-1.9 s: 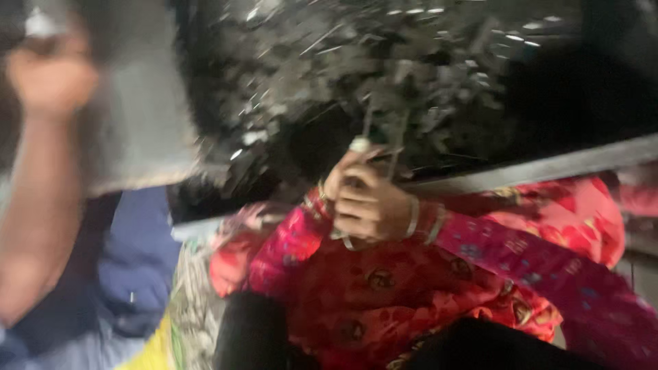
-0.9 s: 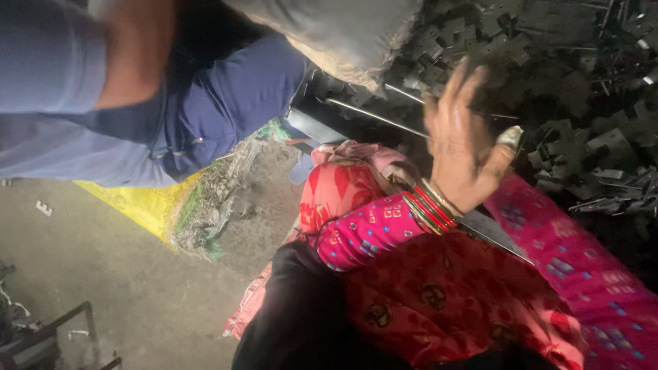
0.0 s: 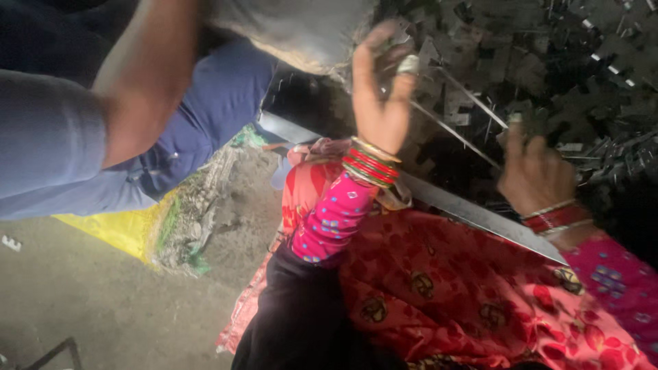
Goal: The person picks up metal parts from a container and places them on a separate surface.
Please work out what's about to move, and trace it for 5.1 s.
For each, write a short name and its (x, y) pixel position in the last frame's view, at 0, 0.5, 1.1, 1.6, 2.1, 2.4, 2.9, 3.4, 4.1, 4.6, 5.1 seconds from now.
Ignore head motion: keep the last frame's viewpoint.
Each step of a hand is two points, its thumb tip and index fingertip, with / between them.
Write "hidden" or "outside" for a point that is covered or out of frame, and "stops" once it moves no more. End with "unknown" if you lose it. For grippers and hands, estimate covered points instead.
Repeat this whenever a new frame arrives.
bent metal wire tongs: (468, 123) (462, 142) (451, 141) stops
notched steel hinge plate: hidden hidden hidden hidden hidden hidden outside (547, 127) outside outside outside
left hand: (413, 67)/(392, 36) (405, 71)/(406, 46) (432, 77)/(440, 66) (482, 119)/(480, 107) (492, 120)/(484, 89) (493, 118)/(479, 98) (490, 125)/(489, 97) (539, 135)/(539, 116) outside (455, 88)/(444, 88) (467, 95)/(461, 92)
right hand: (511, 155)/(513, 118) (502, 171)/(495, 130) (513, 154)/(524, 139) (552, 149)/(551, 136) outside/(653, 160) (515, 129)/(526, 126) outside (584, 176)/(575, 167) (568, 199)/(592, 169) (654, 194)/outside (614, 172)/(603, 158)

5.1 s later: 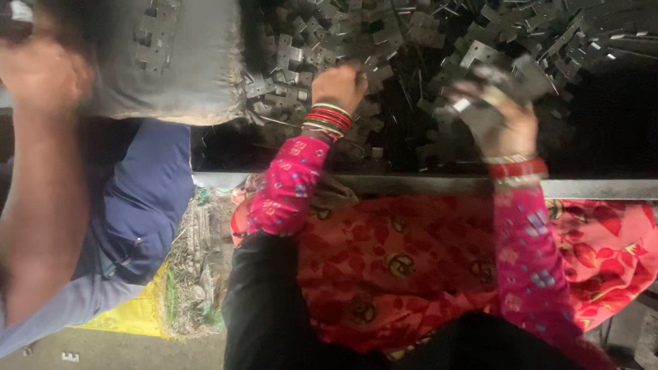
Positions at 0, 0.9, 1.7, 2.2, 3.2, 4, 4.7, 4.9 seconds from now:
notched steel hinge plate: (478, 103) (400, 82) (225, 68) (112, 60) (112, 60) hidden hidden hidden
notched steel hinge plate: hidden hidden hidden (544, 102) (353, 49) (311, 33) (154, 53) (154, 53)
left hand: (360, 78)/(356, 77) (405, 100)/(401, 72) (132, 46)/(120, 47) (352, 100)/(352, 101) (338, 34)/(345, 43) (320, 55)/(315, 43) (280, 56)/(274, 61) (358, 87)/(348, 86)
right hand: (494, 92)/(482, 83) (459, 91)/(445, 92) (494, 127)/(496, 100) (569, 102)/(568, 80) (465, 89)/(463, 83) (502, 112)/(510, 101) (523, 111)/(524, 105) (522, 106)/(530, 93)

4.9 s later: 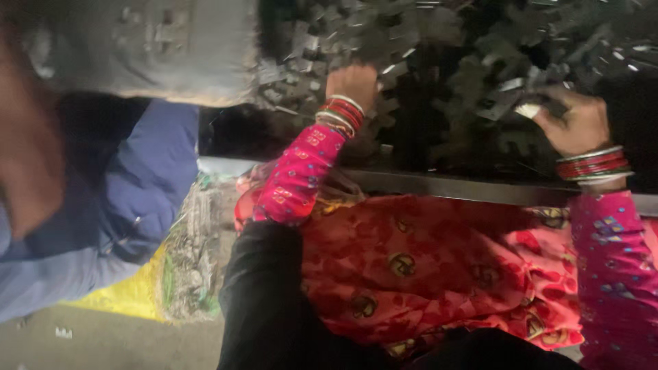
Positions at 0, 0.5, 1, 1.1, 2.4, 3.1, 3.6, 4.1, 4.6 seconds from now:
notched steel hinge plate: hidden hidden (395, 109) (398, 117) (384, 43) (348, 18) (258, 28) (173, 38) (173, 38)
notched steel hinge plate: hidden hidden (600, 102) (583, 108) (537, 79) hidden hidden hidden hidden
notched steel hinge plate: hidden hidden hidden hidden hidden hidden hidden (544, 102) (369, 53)
left hand: (373, 83)/(363, 82) (360, 79)/(359, 78) (386, 114)/(381, 107) (391, 119)/(385, 112) (367, 41)/(362, 26) (343, 53)/(336, 42) (216, 23)/(202, 20) (368, 94)/(365, 95) (351, 47)/(347, 31)
right hand: (541, 112)/(551, 99) (528, 126)/(528, 117) (577, 109)/(588, 105) (562, 106)/(569, 102) (562, 56)/(547, 56) (443, 134)/(468, 89) (446, 127)/(465, 103) (589, 91)/(562, 89) (425, 73)/(443, 64)

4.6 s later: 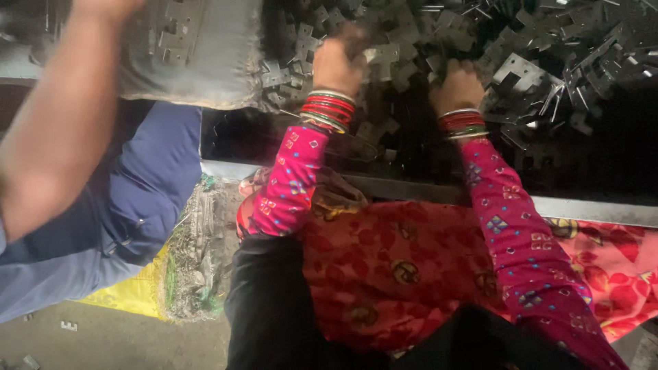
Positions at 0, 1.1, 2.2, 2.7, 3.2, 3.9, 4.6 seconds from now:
notched steel hinge plate: (378, 57) (411, 38) hidden hidden hidden hidden hidden
notched steel hinge plate: hidden hidden (523, 107) (377, 30) (455, 97) (317, 65) (180, 34)
left hand: (361, 49)/(357, 33) (388, 75)/(385, 53) (386, 82)/(378, 80) (365, 22)/(358, 6) (452, 111)/(439, 75) (298, 35)/(292, 41) (401, 87)/(404, 76)
right hand: (433, 78)/(452, 70) (456, 127)/(472, 112) (551, 90)/(527, 80) (433, 73)/(443, 64) (469, 106)/(467, 100) (465, 74)/(485, 57) (611, 111)/(582, 110)

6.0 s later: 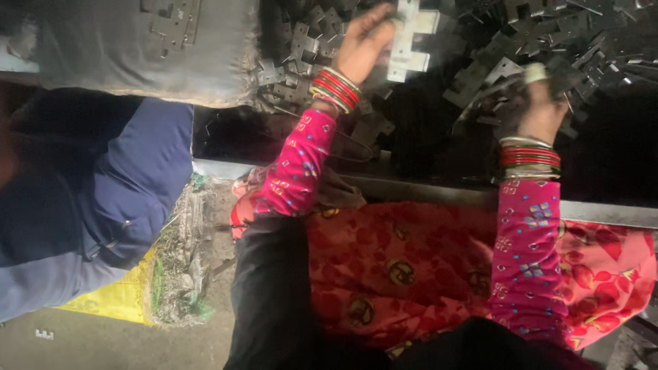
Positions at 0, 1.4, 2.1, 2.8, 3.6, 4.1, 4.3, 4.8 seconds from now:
notched steel hinge plate: (411, 39) (166, 33) (166, 33) hidden hidden hidden hidden hidden
notched steel hinge plate: hidden (489, 96) (410, 69) (445, 121) (281, 74) (160, 40) stops
notched steel hinge plate: hidden hidden hidden hidden hidden (532, 135) (594, 145) (398, 88)
left hand: (394, 29)/(392, 15) (382, 84)/(385, 74) (397, 73)/(393, 52) (443, 127)/(437, 101) (195, 20)/(195, 23) unknown
right hand: (521, 78)/(526, 78) (542, 79)/(546, 74) (446, 111)/(453, 107) (468, 102)/(457, 104) (490, 95)/(503, 86) (555, 139)/(557, 126) (646, 129)/(607, 106) (437, 114)/(441, 105)

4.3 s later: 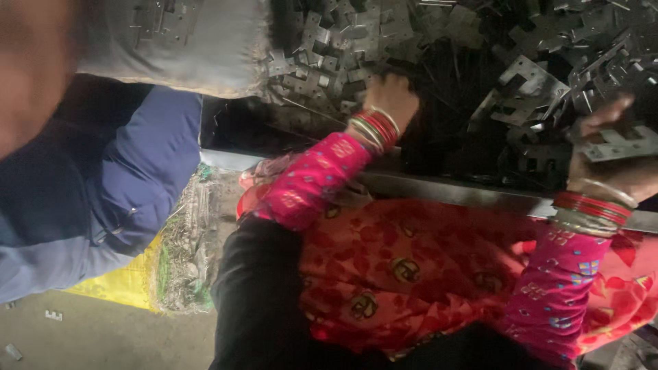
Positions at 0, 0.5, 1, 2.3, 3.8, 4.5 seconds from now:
notched steel hinge plate: (619, 144) (412, 77) (420, 27) hidden (203, 6) hidden
notched steel hinge plate: hidden hidden (534, 109) (563, 86) hidden hidden
left hand: (405, 105)/(402, 101) (409, 72)/(407, 60) (403, 35)/(404, 3) outside/(235, 1) (401, 113)/(404, 85) (381, 65)/(375, 64)
right hand: outside/(637, 102) (452, 105)/(456, 96) (554, 88)/(544, 81) (532, 87)/(536, 80) (450, 143)/(446, 129) (506, 122)/(502, 119)

